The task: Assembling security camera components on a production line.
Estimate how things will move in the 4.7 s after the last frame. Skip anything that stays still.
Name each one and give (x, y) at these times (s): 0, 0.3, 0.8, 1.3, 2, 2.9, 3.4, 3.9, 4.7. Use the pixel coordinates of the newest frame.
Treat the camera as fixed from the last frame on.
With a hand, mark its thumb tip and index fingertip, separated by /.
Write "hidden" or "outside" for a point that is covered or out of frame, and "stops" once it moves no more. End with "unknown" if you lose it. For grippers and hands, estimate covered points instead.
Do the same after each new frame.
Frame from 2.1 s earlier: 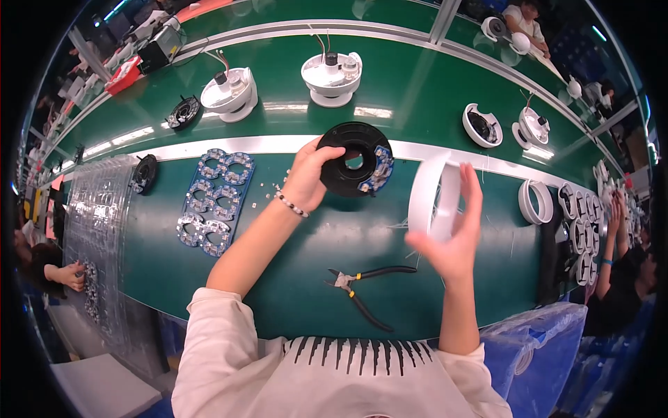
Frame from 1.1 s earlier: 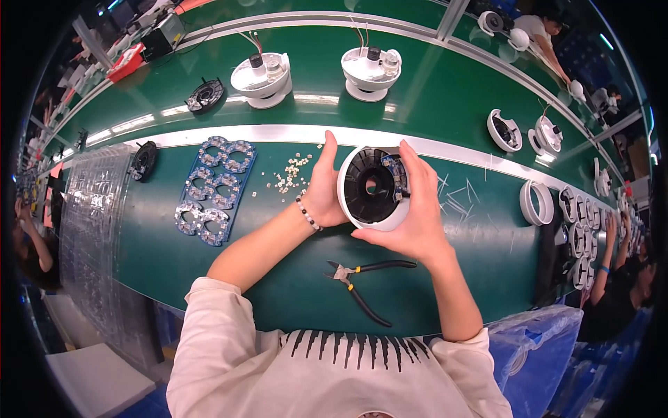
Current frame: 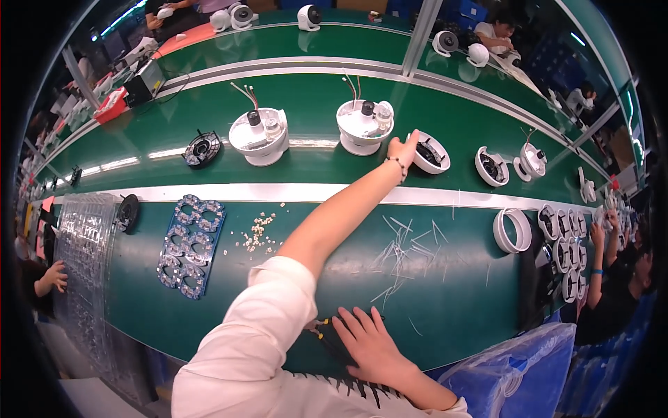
black disc with circuit board: (429, 154) (488, 182) stops
white plastic housing ring: (429, 155) (488, 183) stops
black and yellow cutting pliers: (322, 328) (454, 240) (413, 101) (411, 109) (356, 97) (368, 107) (447, 189) (308, 322) (296, 314)
black disc with circuit board: (202, 149) (202, 149) (202, 149) (202, 149) (202, 149) (202, 149) (202, 149) (304, 148) (281, 199)
white plastic housing ring: (516, 230) (516, 230) (516, 230) (516, 230) (516, 230) (516, 230) (516, 230) (516, 230) (493, 226)
left hand: (416, 132)/(397, 139) (373, 113)/(379, 106) (372, 102)/(370, 99) (391, 102)/(388, 100) (292, 129)/(286, 126) (333, 101)/(326, 100) (306, 120)/(298, 114) (315, 143)/(314, 132) (258, 200)/(263, 178)
right hand: (351, 366)/(338, 319) (451, 256)/(460, 231) (433, 110)/(417, 93) (429, 116)/(418, 108) (376, 101)/(360, 87) (391, 108)/(380, 102) (448, 208)/(450, 184) (317, 336)/(313, 308) (486, 226)/(492, 228)

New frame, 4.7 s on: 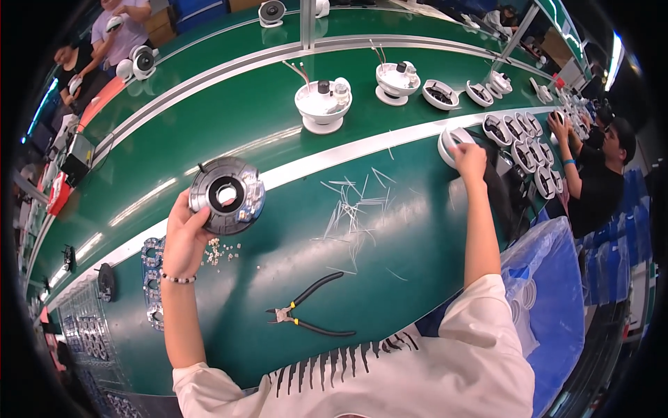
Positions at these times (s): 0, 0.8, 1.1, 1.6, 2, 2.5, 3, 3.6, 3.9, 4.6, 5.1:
black disc with circuit board: (227, 195) (240, 190) (264, 192) (278, 226) (284, 226) (287, 228) (297, 221) (260, 145) (328, 108) stops
white plastic housing ring: (458, 144) (413, 242) (396, 201) (290, 222) (290, 227) (292, 229) (300, 222) (262, 144) (328, 108) stops
black disc with circuit board: (105, 282) (105, 282) (105, 282) (105, 282) (105, 282) (105, 282) (105, 282) (105, 282) (105, 282) (110, 276) (170, 246)
white plastic housing ring: (451, 153) (451, 153) (451, 153) (451, 153) (451, 153) (451, 153) (451, 153) (448, 146) (456, 148) (311, 285) (294, 239)
left hand: (206, 206)/(205, 185) (257, 208)/(233, 179) (274, 215)/(248, 185) (239, 202)/(283, 191) (246, 204)/(280, 192) (253, 211)/(279, 200) (258, 206)/(289, 192) (235, 131)/(253, 128) (214, 131)/(209, 132) (115, 271)/(105, 272) (179, 246)/(167, 234)
right hand: (452, 147)/(458, 148) (403, 256)/(426, 210) (368, 241)/(419, 173) (287, 268)/(301, 172) (289, 270)/(275, 197) (290, 265)/(274, 195) (293, 264)/(294, 179) (443, 157)/(454, 139) (457, 164)/(462, 159) (318, 323)/(298, 298) (284, 291)/(290, 206)

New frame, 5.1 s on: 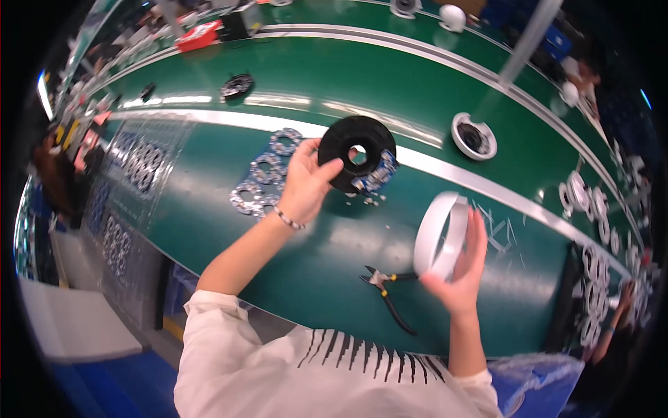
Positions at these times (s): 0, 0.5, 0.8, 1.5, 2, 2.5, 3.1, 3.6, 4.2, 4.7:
black disc with circuit board: (357, 155) (415, 218) (418, 218) (424, 218) (422, 118) (496, 150) stops
white plastic housing ring: (444, 238) (426, 221) (422, 223) (426, 219) (422, 119) (496, 150) stops
stack of white plastic rings: hidden hidden hidden hidden (511, 409) (452, 404) (462, 410) (595, 362) (562, 247) (557, 246)
left hand: (339, 158)/(330, 138) (387, 173)/(429, 193) (400, 175)/(435, 182) (417, 190)/(441, 189) (381, 82)/(388, 87) (389, 67)/(381, 58) (396, 241)/(399, 208) (358, 251)/(357, 216) (333, 252)/(319, 216) (337, 250)/(323, 214)
right hand: (420, 276)/(472, 212) (403, 253)/(472, 200) (392, 256)/(459, 198) (402, 246)/(473, 201) (511, 393)/(526, 389) (437, 405)/(438, 401) (456, 414)/(458, 407) (588, 383)/(605, 372) (567, 259)/(563, 253) (557, 258)/(559, 262)

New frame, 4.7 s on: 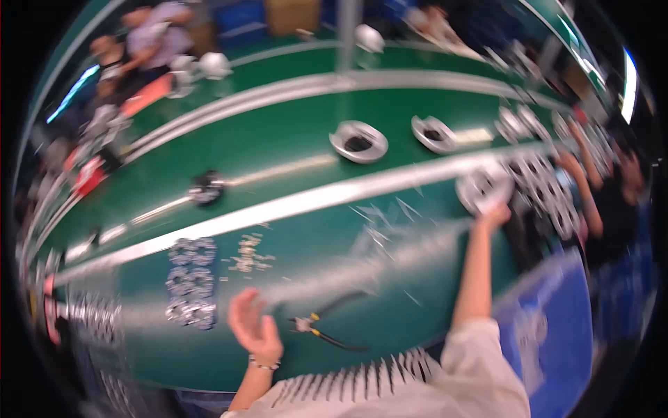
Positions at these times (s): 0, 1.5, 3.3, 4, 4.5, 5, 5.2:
black disc with circuit board: (207, 188) (207, 188) (140, 325) (131, 322) (133, 318) (134, 315) (128, 317)
stack of white plastic rings: (524, 349) (524, 349) (575, 280) (503, 249) (508, 240) stops
stack of white plastic rings: (539, 333) (539, 333) (539, 333) (539, 333) (534, 336) (529, 340) (528, 345)
left hand: (267, 318)/(237, 295) (254, 225)/(258, 204) (152, 332)/(143, 330) (139, 328)/(132, 326) (133, 327)/(128, 330) (124, 324)/(118, 329) (116, 322)/(104, 324)
right hand: (492, 198)/(497, 199) (570, 182)/(575, 162) (582, 301)/(602, 292) (512, 257)/(521, 275) (535, 310)/(565, 300) (509, 350)/(523, 343) (502, 351)/(515, 345)

